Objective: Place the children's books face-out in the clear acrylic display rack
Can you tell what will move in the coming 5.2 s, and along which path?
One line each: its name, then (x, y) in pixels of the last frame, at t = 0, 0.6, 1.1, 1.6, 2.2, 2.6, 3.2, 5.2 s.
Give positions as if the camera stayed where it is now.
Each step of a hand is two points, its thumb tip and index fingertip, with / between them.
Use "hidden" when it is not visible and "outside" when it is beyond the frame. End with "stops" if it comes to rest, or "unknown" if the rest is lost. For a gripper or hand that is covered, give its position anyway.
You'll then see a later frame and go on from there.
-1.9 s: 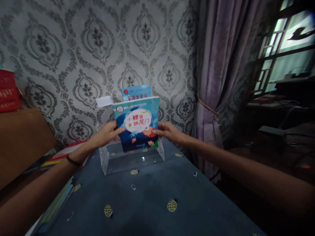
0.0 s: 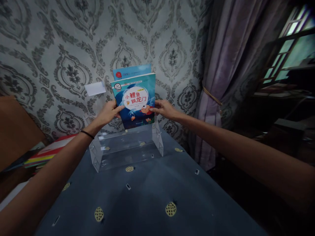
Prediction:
blue children's book with orange carp cover: (135, 102) (137, 109) stops
left hand: (126, 106)/(122, 108) (124, 112)/(120, 115) (125, 112)/(118, 109) (125, 104)/(118, 104) (125, 105)/(118, 105) (124, 111)/(118, 110) (122, 118)/(121, 116) unknown
right hand: (148, 110)/(152, 110) (150, 114)/(154, 115) (151, 110)/(153, 108) (154, 104)/(152, 104) (154, 104)/(151, 99) (156, 107)/(153, 104) (154, 114)/(153, 111) unknown

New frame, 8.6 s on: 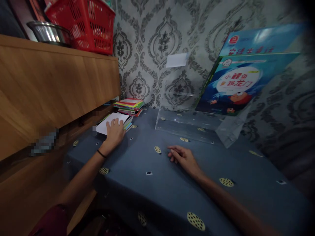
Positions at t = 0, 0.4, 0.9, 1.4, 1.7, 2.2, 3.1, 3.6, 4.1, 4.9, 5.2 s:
thin white booklet with gray square: (112, 123) (110, 123) (111, 119) (112, 124) (111, 126) (110, 123) (110, 123) (111, 123) (105, 128) (147, 150) (173, 171)
left hand: (124, 129)/(123, 124) (115, 131)/(115, 130) (109, 122)/(110, 125) (115, 130)/(116, 129) (114, 130)/(116, 128) (114, 128)/(115, 126) (113, 133)/(114, 125) (114, 131)/(114, 124) (114, 135)/(115, 127) (140, 161)/(146, 158) (151, 164)/(162, 168)
right hand: (169, 150)/(166, 149) (169, 150)/(167, 149) (169, 151)/(166, 150) (170, 149)/(167, 150) (170, 149)/(167, 151) (165, 149)/(161, 152) (164, 151)/(158, 153) (164, 151)/(158, 152) (167, 151)/(159, 152) (173, 147)/(166, 145) (165, 157)/(157, 154)

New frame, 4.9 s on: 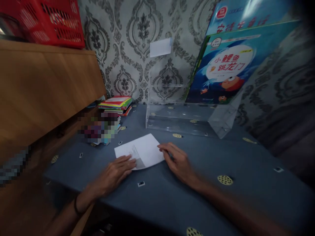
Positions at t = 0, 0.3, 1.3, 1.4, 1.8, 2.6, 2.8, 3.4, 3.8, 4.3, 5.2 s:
thin white booklet with gray square: (140, 152) (169, 172) (166, 157) (166, 157) (169, 158) (170, 158) (169, 158) (170, 155) stops
left hand: (129, 171)/(137, 166) (142, 173)/(155, 175) (153, 156)/(156, 151) (153, 156)/(155, 152) (152, 156)/(155, 151) (165, 158)/(166, 147) (151, 148)/(155, 142) (149, 148)/(153, 143) (137, 164)/(149, 161) (157, 149)/(162, 143) (169, 171)/(179, 163)
right hand: (163, 150)/(156, 149) (156, 162)/(148, 159) (158, 151)/(152, 142) (160, 151)/(155, 144) (183, 155)/(177, 147) (182, 154)/(176, 147) (182, 155)/(177, 147) (183, 150)/(176, 144) (184, 150)/(176, 144) (162, 154)/(160, 143) (183, 153)/(179, 143)

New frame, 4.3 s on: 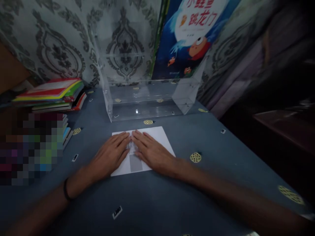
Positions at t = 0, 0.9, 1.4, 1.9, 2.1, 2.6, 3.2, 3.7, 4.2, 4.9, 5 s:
thin white booklet with gray square: (141, 151) (143, 149) (143, 149) (148, 147) (149, 150) (156, 155) (154, 161) (154, 159) stops
left hand: (128, 150)/(132, 139) (147, 174)/(155, 158) (137, 170)/(151, 159) (137, 164)/(151, 160) (149, 150)/(144, 159) (139, 146)/(131, 131) (158, 141)/(159, 141) (130, 135)/(133, 135) (127, 135)/(132, 132) (134, 143)/(133, 129) (135, 143)/(136, 131)
right hand: (135, 153)/(130, 138) (157, 143)/(151, 131) (158, 143)/(151, 132) (174, 132)/(159, 140) (196, 115)/(166, 130) (169, 138)/(173, 143) (160, 142)/(159, 120) (159, 142)/(153, 129) (134, 178)/(122, 168) (159, 137)/(149, 128) (161, 131)/(151, 124)

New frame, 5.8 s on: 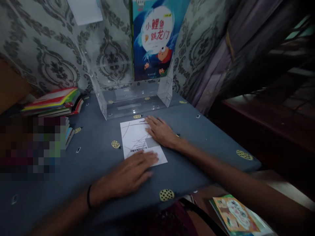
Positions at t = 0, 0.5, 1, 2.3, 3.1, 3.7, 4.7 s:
thin white booklet with gray square: (141, 141) (140, 144) (140, 143) (133, 190) (136, 222) (139, 145) (163, 39)
left hand: (150, 172)/(158, 159) (132, 147)/(127, 133) (132, 147)/(127, 134) (102, 177)/(96, 181) outside/(100, 216) (119, 151)/(117, 151) (142, 55)/(139, 63)
right hand: (147, 129)/(143, 121) (152, 144)/(147, 130) (148, 131)/(151, 133) (166, 183)/(168, 178) outside/(159, 218) (159, 148)/(157, 153) (178, 41)/(180, 42)

